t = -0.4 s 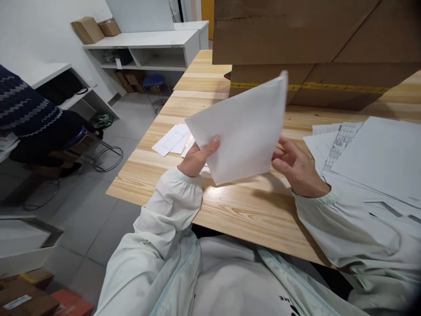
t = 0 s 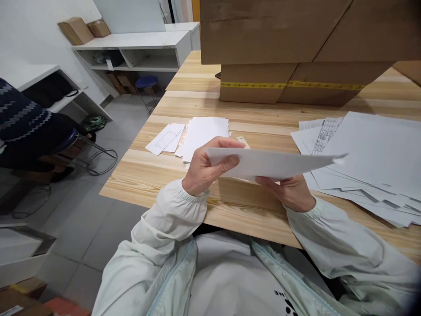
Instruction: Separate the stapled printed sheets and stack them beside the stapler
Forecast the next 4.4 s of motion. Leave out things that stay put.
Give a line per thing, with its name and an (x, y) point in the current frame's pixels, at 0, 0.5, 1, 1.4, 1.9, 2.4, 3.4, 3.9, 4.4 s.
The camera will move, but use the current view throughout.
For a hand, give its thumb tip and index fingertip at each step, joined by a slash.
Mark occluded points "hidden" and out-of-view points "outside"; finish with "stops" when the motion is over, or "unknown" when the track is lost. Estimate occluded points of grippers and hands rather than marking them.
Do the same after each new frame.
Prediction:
printed sheet with oval stamp and columns: (266, 163) (272, 163) (266, 161) (279, 198) (284, 192) (280, 202) (269, 196) (303, 174) (354, 141)
plain white sheet: (266, 164) (272, 164) (265, 163) (279, 198) (284, 192) (280, 202) (269, 196) hidden hidden
left hand: (241, 155)/(241, 148) (254, 152)/(243, 147) (250, 153)/(241, 140) (273, 204)/(272, 199) (259, 187)/(268, 181) (257, 187)/(264, 181) (244, 196)/(258, 196) (220, 158)/(223, 151) (213, 162)/(213, 153)
right hand: (258, 178)/(258, 170) (260, 178)/(260, 171) (268, 170)/(269, 164) (288, 189)/(290, 180) (296, 184)/(297, 170) (228, 132)/(227, 142) (309, 146)/(297, 139) unknown

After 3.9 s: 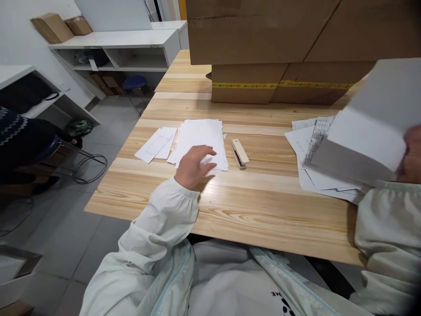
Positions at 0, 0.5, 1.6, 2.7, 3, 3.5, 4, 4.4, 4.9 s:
printed sheet with oval stamp and columns: (301, 183) (357, 148) stops
mostly blank sheet with oval stamp: (201, 139) (201, 139) (201, 139) (199, 139) (198, 139) (198, 139) (198, 139) (201, 139) (217, 120)
left hand: (215, 164)/(218, 156) (208, 167)/(208, 158) (212, 170)/(208, 158) (204, 152)/(201, 157) (212, 162)/(207, 157) (213, 164)/(209, 158) (208, 158)/(208, 158) (204, 161)/(210, 159) (143, 131)/(146, 125)

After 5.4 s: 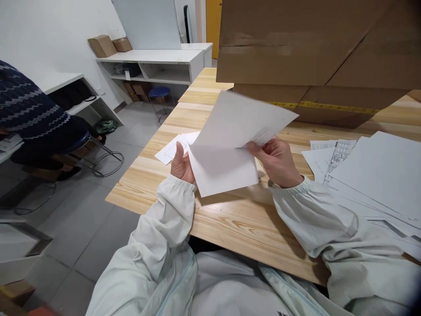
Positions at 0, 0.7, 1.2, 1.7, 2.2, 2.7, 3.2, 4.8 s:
mostly blank sheet with oval stamp: (242, 121) (306, 85) (308, 85) (307, 86) (359, 71) (231, 155) (228, 153) (294, 229)
plain white sheet: (224, 169) (227, 172) (227, 173) (227, 174) (230, 174) (222, 164) (229, 155) (294, 229)
left hand: (185, 139)/(206, 139) (213, 160)/(217, 150) (215, 161)/(218, 152) (215, 161)/(218, 153) (216, 162)/(218, 153) (203, 148)/(209, 144) (210, 150)/(213, 151) (269, 214)/(273, 205)
right hand: (247, 145)/(245, 141) (306, 111)/(300, 125) (309, 112)/(302, 122) (308, 113)/(300, 119) (381, 99)/(378, 102) (252, 168)/(243, 161) (265, 153)/(266, 133) (303, 209)/(303, 191)

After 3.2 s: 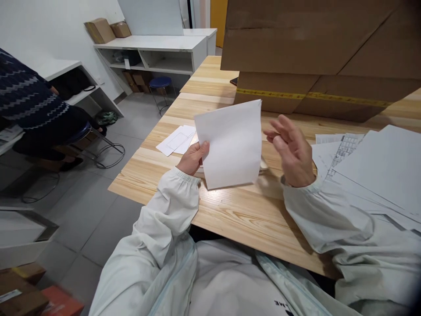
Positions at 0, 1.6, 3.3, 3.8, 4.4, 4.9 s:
mostly blank sheet with oval stamp: (232, 145) (292, 221) (284, 206) (321, 192) (393, 164) (393, 164)
plain white sheet: (232, 147) (294, 221) (285, 206) hidden hidden hidden
left hand: (212, 141)/(216, 143) (269, 206)/(274, 197) (254, 194)/(260, 198) (224, 163)/(229, 158) (217, 163)/(221, 155) (217, 165)/(219, 155)
right hand: (270, 145)/(271, 123) (305, 202)/(305, 184) (324, 165)/(327, 148) unknown

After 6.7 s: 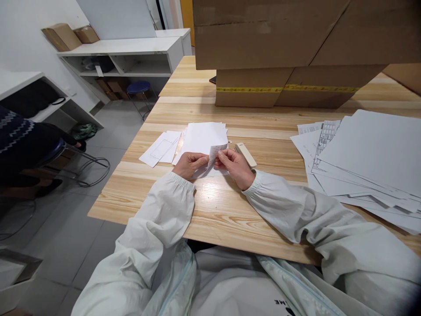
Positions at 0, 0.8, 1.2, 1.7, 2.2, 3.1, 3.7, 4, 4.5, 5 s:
printed sheet with table: (205, 141) (205, 141) (204, 142) (203, 141) (205, 130) (285, 57) (283, 62) (281, 67) (282, 69) (280, 71)
plain white sheets: hidden hidden hidden hidden (210, 170) (212, 160) (214, 162) stops
left hand: (212, 158)/(211, 165) (210, 160)/(210, 160) (201, 152)/(206, 154) (205, 153)/(208, 154) (173, 134)/(182, 131) (192, 145)/(199, 139) (200, 146)/(212, 141) (197, 148)/(203, 142) stops
right hand: (218, 153)/(218, 158) (224, 145)/(223, 147) (225, 157)/(219, 139) (215, 159)/(208, 154) (237, 146)/(229, 146) (301, 80)/(298, 88) (301, 87)/(301, 85) (301, 89)/(298, 88) (298, 84)/(299, 88) (298, 84)/(298, 90)

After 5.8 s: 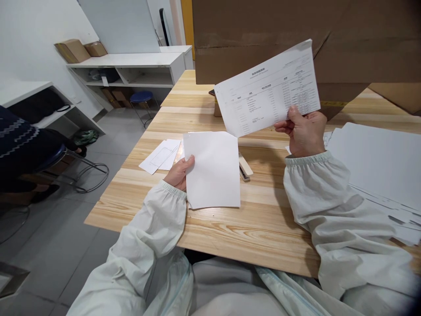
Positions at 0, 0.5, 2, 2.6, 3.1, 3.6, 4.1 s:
printed sheet with table: (270, 92) (319, 68) (279, 184) (283, 159) (291, 156) (292, 165) (292, 182)
plain white sheets: (212, 170) (211, 169) (279, 186) (283, 159) (291, 156) (292, 165) (292, 182)
left hand: (196, 156)/(202, 149) (194, 155)/(200, 150) (244, 193)/(247, 184) (229, 187)/(225, 179) (243, 214)/(221, 191) (228, 206)/(221, 191) (232, 211)/(226, 192)
right hand: (288, 108)/(286, 107) (328, 98)/(330, 92) (270, 186)/(272, 180) (282, 175)/(281, 172) (290, 176)/(286, 171) (290, 179)/(290, 177) (283, 195)/(284, 196)

